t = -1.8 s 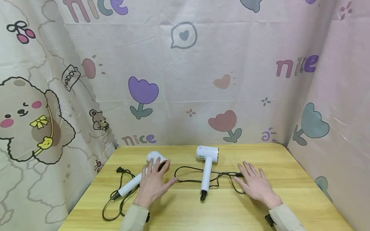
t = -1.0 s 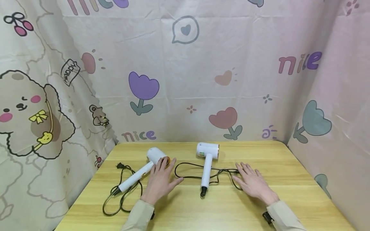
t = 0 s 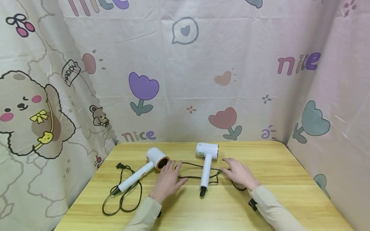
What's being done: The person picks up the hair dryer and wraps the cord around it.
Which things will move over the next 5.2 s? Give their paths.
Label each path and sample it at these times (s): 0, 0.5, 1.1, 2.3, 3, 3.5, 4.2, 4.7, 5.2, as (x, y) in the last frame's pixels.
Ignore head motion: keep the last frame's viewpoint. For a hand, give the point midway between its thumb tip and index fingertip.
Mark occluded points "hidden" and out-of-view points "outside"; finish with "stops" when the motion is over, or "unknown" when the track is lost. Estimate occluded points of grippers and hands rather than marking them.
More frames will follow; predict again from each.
white hair dryer with black cord: (208, 160) (208, 160) (209, 162) (217, 165) (225, 152) (230, 153) (229, 160) stops
left hand: (181, 171) (183, 173) (182, 172) (184, 171) (192, 164) (198, 164) (204, 158) (203, 156) (199, 153)
right hand: (219, 164) (210, 152) (210, 151) (221, 158) (232, 149) (238, 147) (235, 153) stops

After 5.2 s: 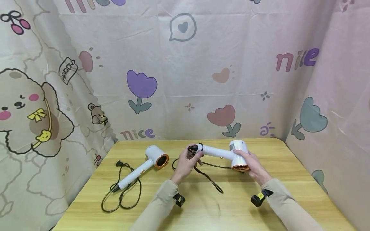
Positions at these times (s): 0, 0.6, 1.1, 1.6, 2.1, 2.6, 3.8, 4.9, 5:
white hair dryer with black cord: (227, 155) (227, 153) (232, 147) (233, 151) (235, 156) (236, 153) (239, 146) (241, 158) (242, 158)
left hand: (197, 151) (195, 153) (199, 159) (199, 163) (198, 156) (195, 150) (201, 162) (182, 136) (183, 139)
right hand: (235, 151) (235, 150) (244, 142) (244, 141) (242, 145) (245, 146) (252, 136) (248, 148) (250, 148)

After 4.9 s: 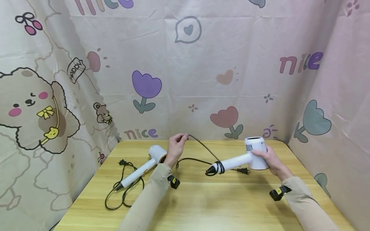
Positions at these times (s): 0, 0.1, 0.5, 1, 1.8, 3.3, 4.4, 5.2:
white hair dryer with black cord: (243, 159) (244, 159) (246, 150) (246, 142) (238, 152) (238, 156) (237, 152) (240, 154)
left hand: (185, 137) (187, 139) (196, 152) (205, 164) (201, 154) (194, 151) (202, 152) (199, 152)
right hand: (251, 149) (253, 149) (257, 145) (257, 141) (250, 143) (247, 148) (247, 142) (248, 150)

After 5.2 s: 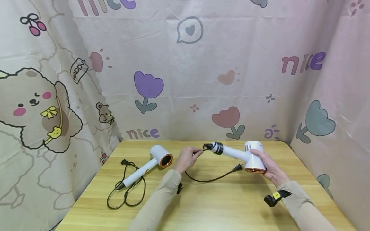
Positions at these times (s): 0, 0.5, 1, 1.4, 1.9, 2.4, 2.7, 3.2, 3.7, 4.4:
white hair dryer with black cord: (241, 155) (242, 150) (242, 152) (244, 157) (241, 165) (242, 164) (242, 163) (242, 152) (245, 147) (237, 156)
left hand: (200, 152) (210, 158) (210, 158) (206, 154) (203, 147) (198, 144) (198, 143) (201, 153) (212, 161) (209, 152)
right hand: (249, 151) (251, 148) (253, 145) (255, 146) (248, 154) (249, 153) (250, 153) (251, 148) (256, 146) (248, 147)

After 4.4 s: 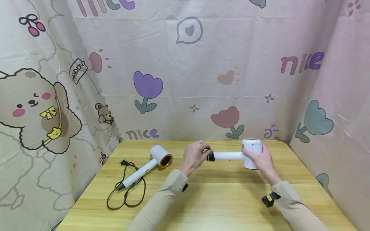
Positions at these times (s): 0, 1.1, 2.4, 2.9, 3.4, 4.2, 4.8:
white hair dryer with black cord: (237, 156) (241, 148) (238, 155) (238, 150) (237, 150) (238, 155) (234, 157)
left hand: (209, 152) (212, 160) (205, 153) (212, 157) (212, 161) (210, 149) (205, 142)

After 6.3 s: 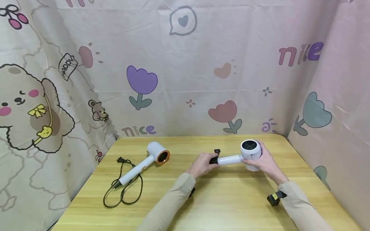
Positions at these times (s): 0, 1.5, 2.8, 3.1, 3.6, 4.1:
left hand: (217, 164) (222, 159) (226, 172) (223, 179) (216, 180) (198, 183)
right hand: (246, 153) (252, 149) (250, 153) (250, 152) (248, 151) (234, 152)

